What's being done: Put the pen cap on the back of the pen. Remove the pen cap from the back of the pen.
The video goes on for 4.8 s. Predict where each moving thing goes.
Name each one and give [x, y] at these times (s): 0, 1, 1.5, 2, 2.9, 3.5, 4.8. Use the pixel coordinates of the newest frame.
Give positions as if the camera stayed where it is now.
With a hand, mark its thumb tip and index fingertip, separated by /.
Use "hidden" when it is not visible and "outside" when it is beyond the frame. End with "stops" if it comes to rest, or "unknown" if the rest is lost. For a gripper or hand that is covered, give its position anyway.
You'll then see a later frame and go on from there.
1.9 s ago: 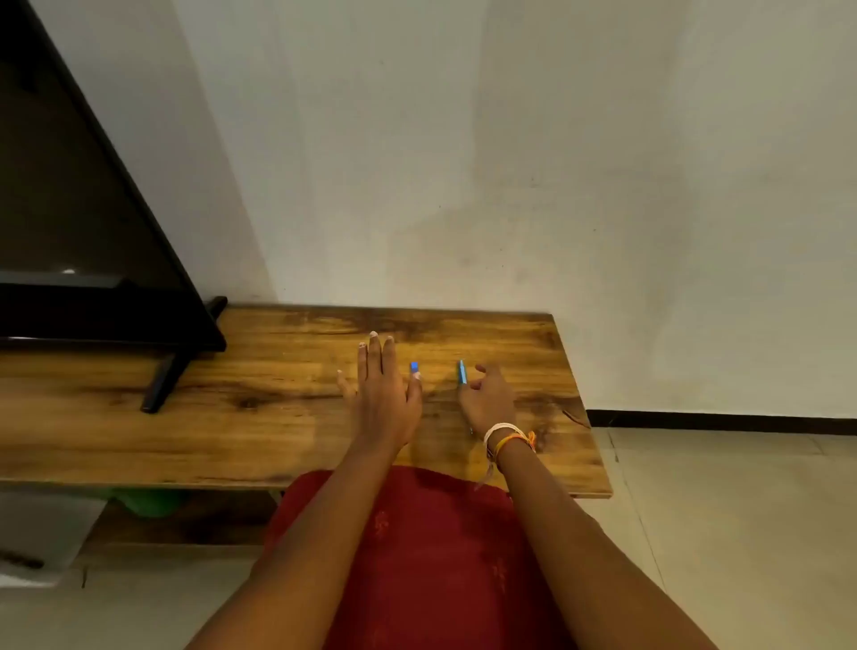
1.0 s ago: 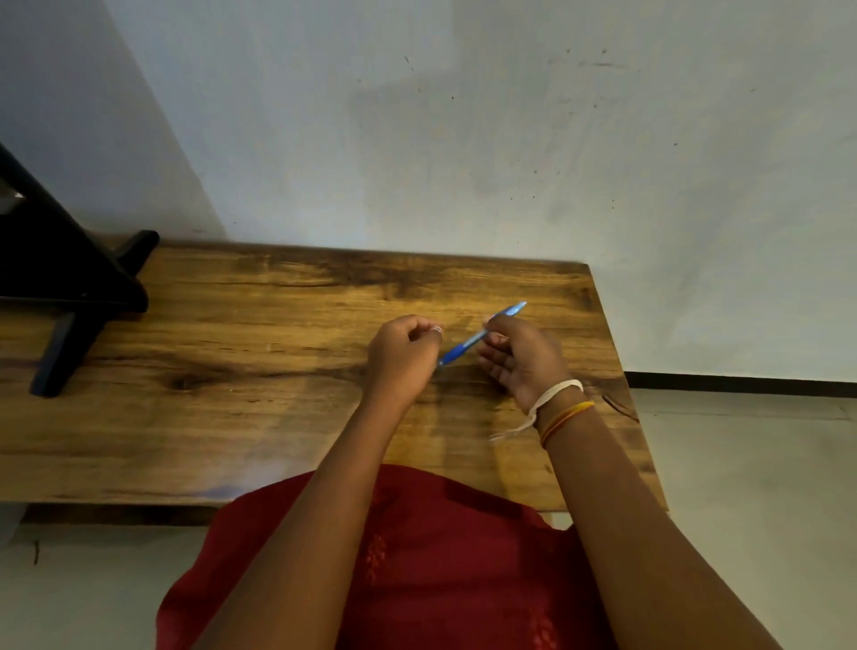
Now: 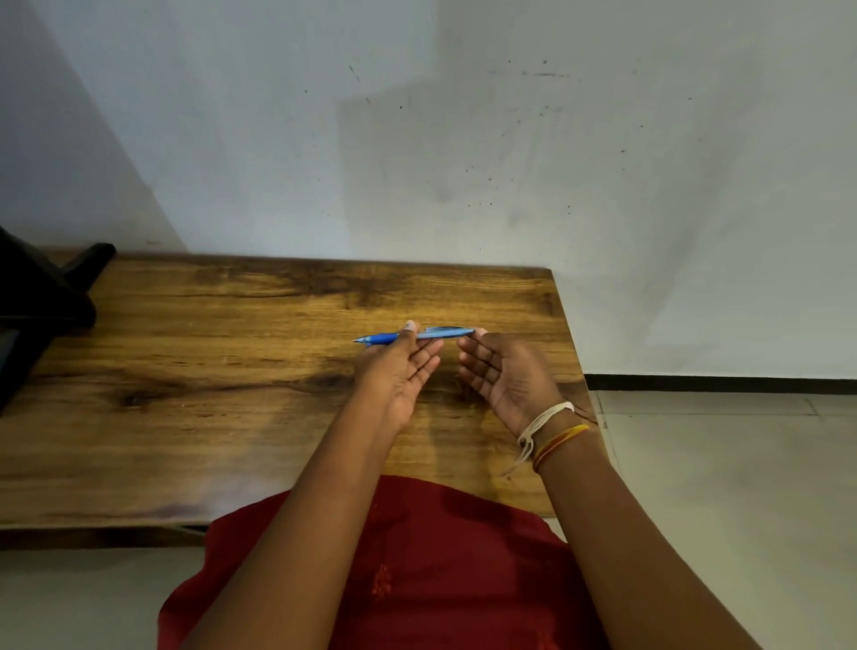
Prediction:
blue mechanical pencil: [415, 335] [412, 334] [391, 334] [379, 334] [393, 334] [413, 338] [447, 318]
small translucent pencil end cap: [470, 331] [465, 335] [480, 330] [492, 325] [500, 324] stops
tiny white pencil eraser: hidden hidden [446, 329] [434, 327] [517, 342] [523, 359] [523, 359]
left hand: [417, 327]/[424, 329] [422, 330]/[427, 332] [404, 329]/[409, 331] [391, 328]/[397, 328] [410, 327]/[413, 328] [430, 330]/[433, 334] [335, 340]/[336, 326]
right hand: [474, 333]/[463, 331] [462, 337]/[459, 334] [508, 332]/[502, 328] [497, 327]/[502, 322] [517, 338]/[511, 342] [546, 352]/[541, 348] [395, 344]/[403, 343]

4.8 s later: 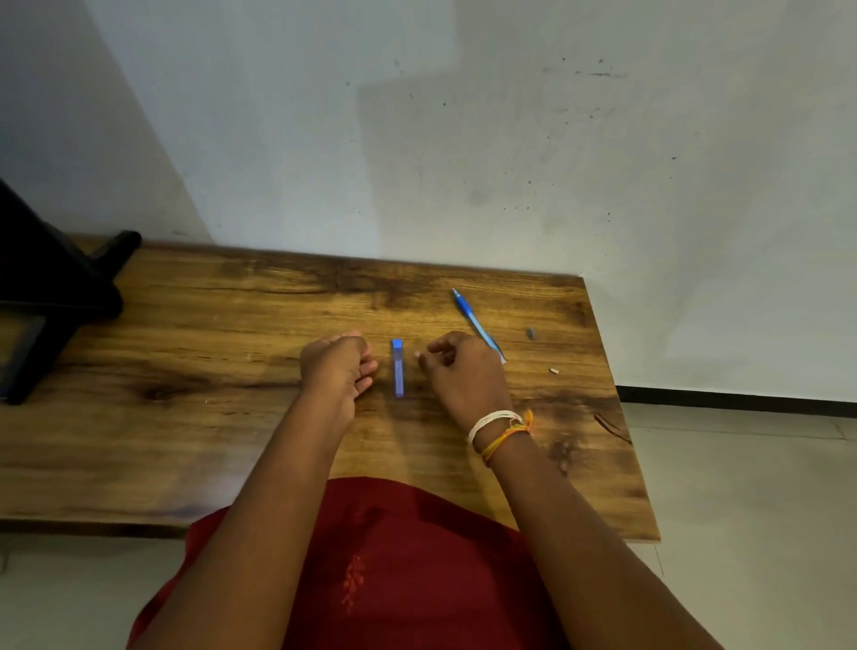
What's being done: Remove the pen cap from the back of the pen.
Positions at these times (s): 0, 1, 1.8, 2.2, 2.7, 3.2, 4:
translucent purple lead case: [398, 373] [407, 364] [398, 336] [364, 335] [347, 338] [328, 339] [345, 330]
blue lead case cap: [396, 344] [403, 347] hidden hidden hidden [416, 339] [415, 340]
left hand: [360, 343]/[362, 328] [366, 359]/[372, 343] [378, 338]/[381, 335] [374, 321]/[381, 326] [352, 324]/[366, 331] [329, 325]/[344, 332] [347, 318]/[351, 327]
right hand: [422, 350]/[429, 349] [401, 375]/[418, 363] [412, 320]/[415, 322] [393, 329]/[389, 330] [412, 332]/[408, 341] [426, 323]/[421, 328] [386, 349]/[361, 346]

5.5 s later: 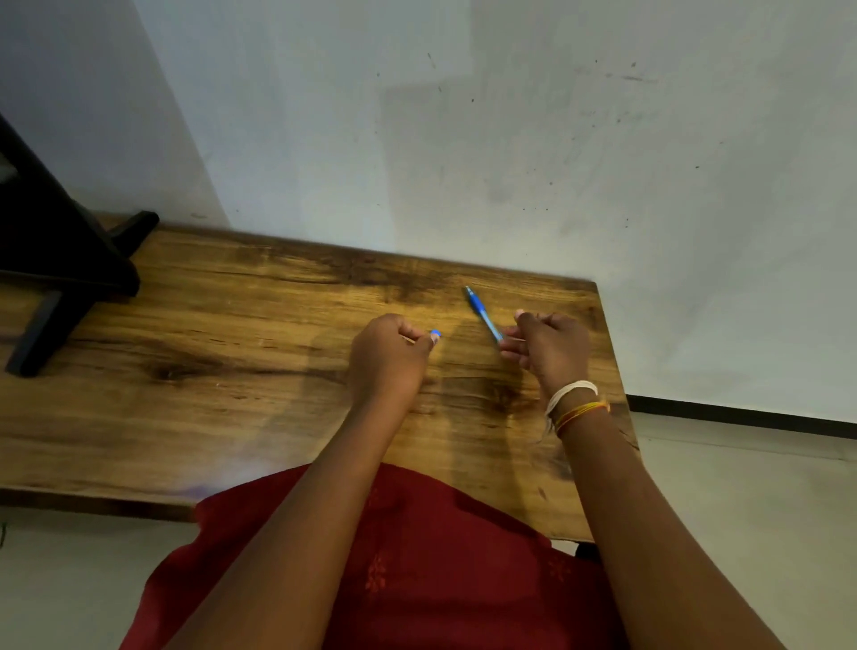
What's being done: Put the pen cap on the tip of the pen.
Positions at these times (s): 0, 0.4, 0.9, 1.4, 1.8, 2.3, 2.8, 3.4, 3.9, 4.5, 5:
blue mechanical pencil: [489, 323] [489, 323] [493, 320] [407, 293] [412, 282] [405, 285] [410, 296] [438, 299] [497, 308] [484, 305] [465, 306]
translucent purple lead case: [433, 335] [410, 353] stops
tiny white pencil eraser: [570, 373] [570, 373] [570, 373] [570, 373] [570, 373] [570, 373] [570, 373] [570, 373] [570, 373] [548, 334] [514, 315]
left hand: [434, 329]/[425, 340] [496, 321]/[486, 340] [495, 317]/[490, 326] [417, 288]/[428, 291] [418, 279]/[429, 278] [410, 284]/[420, 280] [415, 289]/[428, 294] [441, 293]/[454, 295] [493, 300]/[502, 307] [496, 301]/[506, 309] [483, 303]/[488, 305]
right hand: [520, 312]/[517, 320] [539, 313]/[538, 321] [535, 311]/[533, 322] [480, 320]/[482, 323] [462, 313]/[468, 316] [452, 312]/[456, 314] [444, 313]/[444, 292] [509, 319]/[512, 299] [601, 356]/[591, 350] [547, 337]/[554, 339] [517, 318]/[518, 310]

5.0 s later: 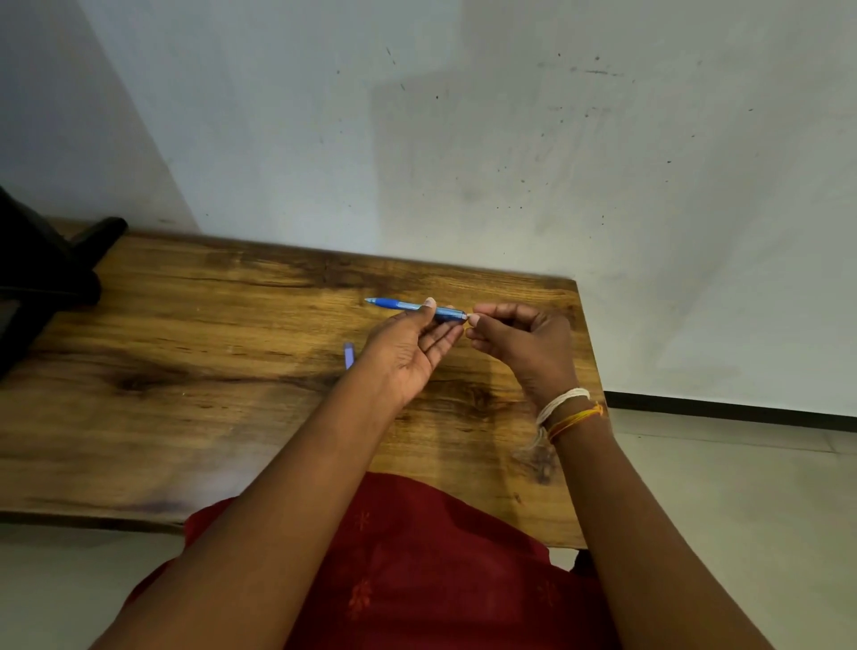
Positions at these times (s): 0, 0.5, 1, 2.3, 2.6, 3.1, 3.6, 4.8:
blue mechanical pencil: [418, 308] [415, 309] [418, 310] [402, 313] [393, 307] [386, 307] [390, 308] [463, 289]
small translucent pencil end cap: hidden hidden hidden hidden [460, 320] [443, 319] [443, 321] hidden
tiny white pencil eraser: [469, 316] [468, 315] [473, 318] [455, 320] [446, 313] [438, 317] hidden hidden
left hand: [440, 305]/[446, 307] [439, 306]/[444, 309] [441, 307]/[441, 304] [426, 311]/[426, 309] [416, 305]/[414, 302] [409, 307]/[408, 303] [413, 309]/[410, 303] [391, 303]/[391, 299]
right hand: [473, 320]/[474, 311] [472, 321]/[473, 313] [472, 319]/[472, 312] [496, 335]/[496, 334] [458, 332]/[464, 317] [446, 327]/[452, 304] [445, 326]/[453, 305] [488, 292]/[492, 296]

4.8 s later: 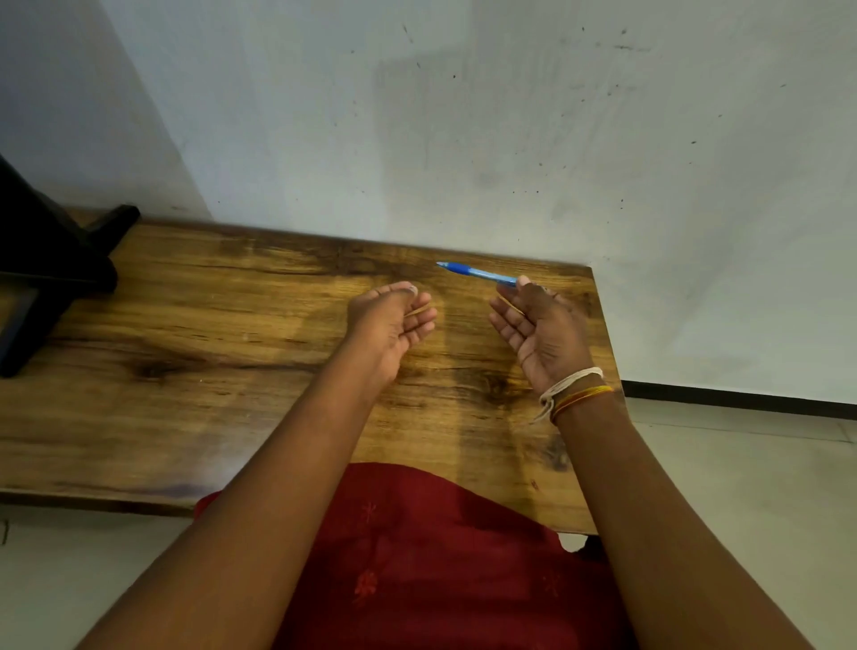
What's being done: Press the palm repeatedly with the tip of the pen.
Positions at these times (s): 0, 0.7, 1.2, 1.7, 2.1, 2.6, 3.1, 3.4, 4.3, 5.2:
blue mechanical pencil: [490, 276] [498, 295] [491, 291] [509, 299] [514, 292] [505, 294] [507, 298] [503, 301] [520, 299] [521, 302]
small translucent pencil end cap: hidden [551, 276] [535, 260] [554, 259] [548, 247] [528, 246] [526, 249] [522, 252] [543, 251] [546, 254]
left hand: [417, 291]/[417, 287] [422, 320]/[426, 315] [445, 319]/[450, 335] [453, 336]/[462, 354] [430, 326]/[460, 359] [435, 327]/[465, 360] [432, 325]/[465, 357] [449, 312]/[470, 335] [454, 324]/[473, 328] [460, 328]/[477, 336]
right hand: [517, 279]/[520, 283] [529, 279]/[526, 271] [517, 267]/[510, 252] [563, 248]/[524, 279] [554, 235]/[529, 275] [532, 234]/[506, 276] [530, 236]/[501, 280] [529, 238]/[498, 281] [546, 240]/[517, 283] [548, 243]/[518, 277]

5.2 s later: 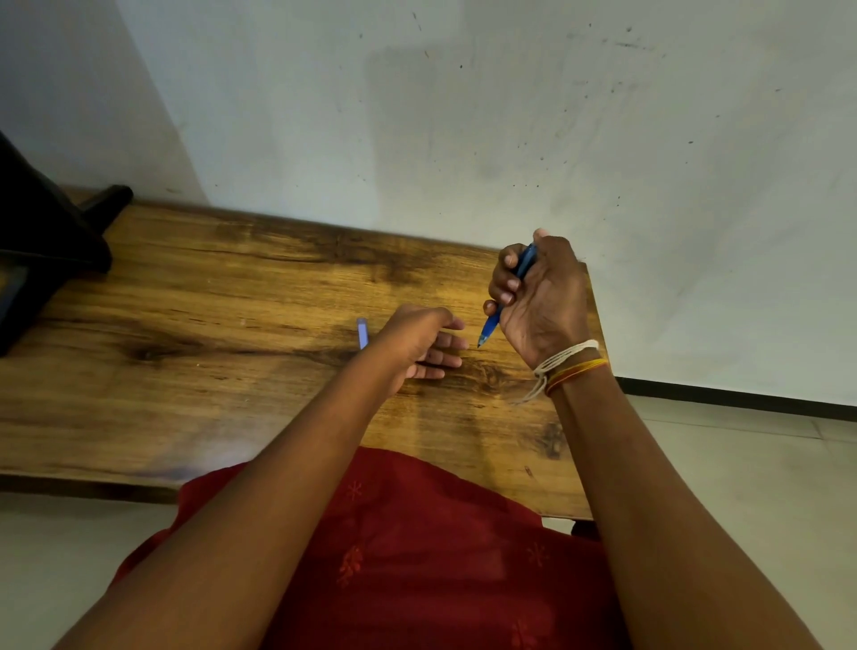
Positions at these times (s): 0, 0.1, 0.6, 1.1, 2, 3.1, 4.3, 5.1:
blue mechanical pencil: [509, 292] [510, 291] [494, 293] [492, 294] [501, 295] [519, 308] [505, 302] [507, 301]
small translucent pencil end cap: [534, 245] [537, 239] [517, 242] [516, 246] [540, 250] [568, 275] [538, 256] [545, 255]
right hand: [537, 235]/[507, 267] [541, 231]/[507, 268] [519, 233]/[490, 268] [519, 234]/[490, 268] [543, 243]/[512, 270] [569, 269]/[548, 282] [542, 243]/[515, 274] [545, 241]/[524, 273]

